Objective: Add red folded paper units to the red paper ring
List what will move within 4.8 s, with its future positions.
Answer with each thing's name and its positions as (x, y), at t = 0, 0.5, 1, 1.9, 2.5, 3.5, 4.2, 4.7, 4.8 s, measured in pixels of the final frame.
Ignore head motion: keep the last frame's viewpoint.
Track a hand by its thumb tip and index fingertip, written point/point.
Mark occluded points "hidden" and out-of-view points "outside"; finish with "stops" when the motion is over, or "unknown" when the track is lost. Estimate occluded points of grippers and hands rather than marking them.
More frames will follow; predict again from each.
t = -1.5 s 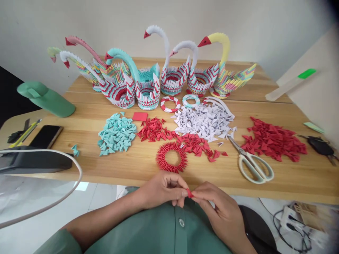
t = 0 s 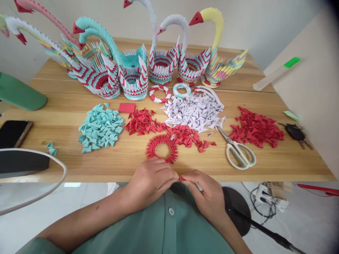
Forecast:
red folded paper unit: (182, 179) (180, 179) (178, 191) (176, 169) (176, 167) stops
left hand: (178, 176)/(176, 182) (173, 176)/(172, 182) (180, 187)/(173, 194) (168, 162)/(170, 163) (168, 154)/(172, 159) (169, 159)/(173, 160) (167, 156)/(171, 160) stops
right hand: (184, 179)/(181, 180) (188, 183)/(182, 181) (188, 192)/(177, 190) (180, 170)/(179, 173) stops

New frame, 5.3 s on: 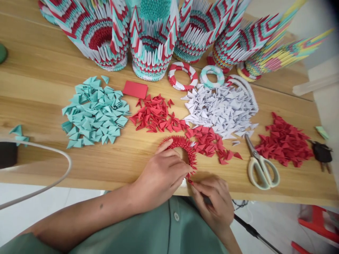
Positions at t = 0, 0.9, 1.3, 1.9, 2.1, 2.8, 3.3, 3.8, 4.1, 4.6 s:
left hand: (187, 168)/(191, 175) (186, 169)/(191, 175) (186, 169)/(190, 174) (186, 167)/(191, 173) (187, 167)/(192, 171) (188, 168)/(190, 173) (188, 169)/(189, 175) (192, 184)/(195, 175) (192, 180)/(198, 170) (185, 178)/(199, 170)
right hand: (194, 183)/(193, 187) (194, 181)/(193, 184) (195, 182)/(193, 184) (194, 182)/(192, 184) (194, 182)/(193, 184) (190, 180)/(192, 186) (190, 179)/(190, 185) (202, 187)/(199, 187) (203, 187)/(198, 187) (200, 182)/(199, 173)

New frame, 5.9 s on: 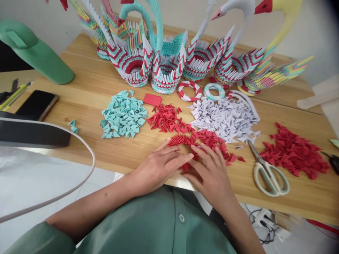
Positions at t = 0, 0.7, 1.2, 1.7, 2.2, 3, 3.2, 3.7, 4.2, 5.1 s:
left hand: (178, 165)/(191, 156) (180, 165)/(191, 160) (184, 161)/(191, 160) unknown
right hand: (184, 171)/(185, 158) (186, 174)/(189, 158) (220, 171)/(211, 160) (220, 173)/(214, 165) (210, 176)/(206, 169) (185, 171)/(186, 161) (184, 171)/(187, 161) (187, 170)/(187, 159) (185, 170)/(186, 158) (233, 177)/(230, 170)

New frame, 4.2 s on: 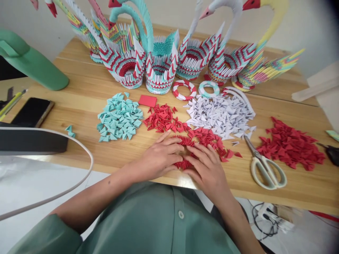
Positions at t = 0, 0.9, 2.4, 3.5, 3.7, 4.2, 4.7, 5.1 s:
red folded paper unit: hidden hidden (221, 186) (220, 187) (205, 178) (196, 175) (201, 176) (198, 178)
left hand: (181, 165)/(181, 163) (185, 167)/(183, 163) (219, 184)/(209, 192) (200, 173)/(193, 178) (188, 165)/(188, 166) (190, 167)/(190, 169) (190, 165)/(191, 170) (189, 168)/(190, 170)
right hand: (183, 168)/(184, 157) (231, 173)/(227, 166) (224, 186)/(218, 186) (216, 187)/(214, 188) (206, 180)/(201, 178) (200, 177)/(197, 176) (202, 177)/(201, 178) (200, 179)/(200, 181)

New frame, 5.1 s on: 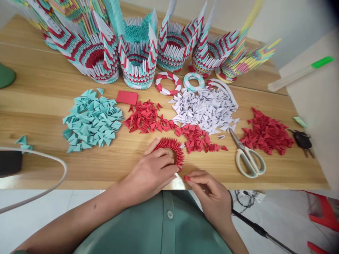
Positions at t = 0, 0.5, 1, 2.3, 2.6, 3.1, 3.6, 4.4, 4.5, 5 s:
red folded paper unit: (187, 179) (185, 177) (185, 177) (187, 180) (186, 179) (184, 180) (182, 178) (182, 173) (182, 172) (180, 173)
left hand: (176, 171)/(178, 172) (177, 169)/(180, 173) (172, 165)/(180, 170) (181, 174)/(181, 175) (181, 174)/(181, 174) (181, 172)/(180, 173) (180, 169)/(179, 172) stops
right hand: (189, 179)/(189, 182) (187, 178)/(186, 181) (187, 179)/(187, 182) (188, 182)/(189, 184) (187, 182)/(188, 183) (187, 183)/(187, 185) (185, 181)/(185, 182) (187, 177)/(183, 176) (186, 175)/(183, 176) (183, 172)/(187, 175)

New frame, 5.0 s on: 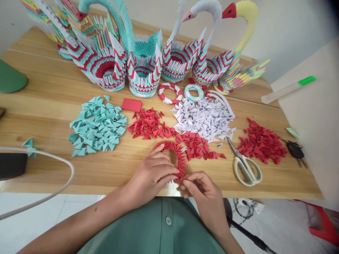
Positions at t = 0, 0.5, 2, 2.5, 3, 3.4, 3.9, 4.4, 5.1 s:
red spiky paper ring: (170, 160) (168, 160) (173, 162) (172, 160) (173, 162) (174, 163) (175, 164) (182, 165) (175, 165)
red folded paper unit: (222, 156) (222, 156) (222, 156) (222, 156) (222, 156) (222, 156) (222, 156) (215, 167) (200, 188)
left hand: (179, 175)/(180, 176) (178, 175)/(180, 177) (176, 174)/(180, 173) (175, 173)/(180, 174) (175, 172)/(181, 175) (177, 174)/(182, 170) (176, 176)/(186, 170) (175, 183)/(190, 181) (210, 192)/(204, 196)
right hand: (184, 178)/(187, 182) (182, 175)/(187, 181) (179, 180)/(178, 182) (178, 177)/(179, 186) (176, 175)/(179, 184) (208, 183)/(199, 184) (229, 168)/(223, 157) (230, 155)/(224, 153) (211, 192)/(207, 194)

